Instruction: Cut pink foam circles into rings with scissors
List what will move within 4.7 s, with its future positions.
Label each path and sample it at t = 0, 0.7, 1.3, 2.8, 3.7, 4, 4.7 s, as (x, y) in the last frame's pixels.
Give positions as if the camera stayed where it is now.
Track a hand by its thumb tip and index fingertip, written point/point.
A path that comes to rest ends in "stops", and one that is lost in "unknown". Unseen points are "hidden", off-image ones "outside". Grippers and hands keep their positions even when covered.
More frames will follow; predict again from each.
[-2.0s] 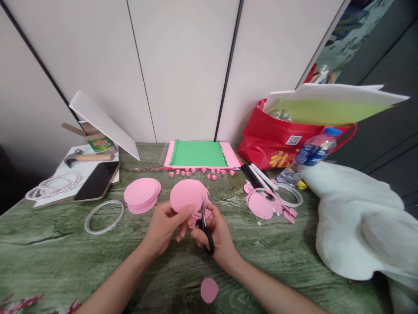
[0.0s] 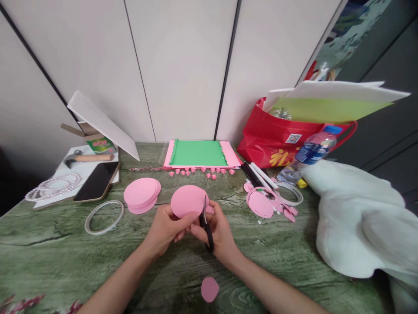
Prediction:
left hand: (197, 213)/(192, 225) (195, 210)/(190, 219) (196, 211)/(190, 221) (194, 209)/(188, 219) (193, 210)/(192, 214) (193, 207)/(189, 214) (195, 211)/(189, 226)
right hand: (191, 229)/(201, 205) (193, 227)/(201, 207) (190, 230)/(201, 208) (186, 236)/(195, 218) (189, 233)/(194, 221) stops

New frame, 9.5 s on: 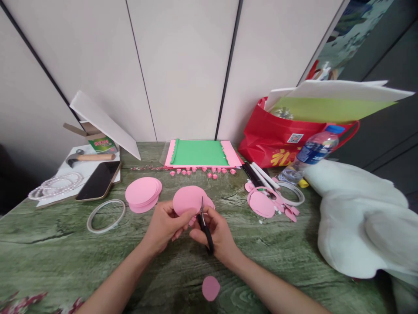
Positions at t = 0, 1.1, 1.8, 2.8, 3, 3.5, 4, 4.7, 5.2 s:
left hand: (196, 210)/(191, 221) (194, 207)/(188, 222) (195, 209)/(191, 218) (196, 210)/(191, 219) (196, 209)/(194, 216) (195, 207)/(191, 214) (192, 205)/(189, 211) (195, 209)/(194, 216) (194, 208)/(189, 216)

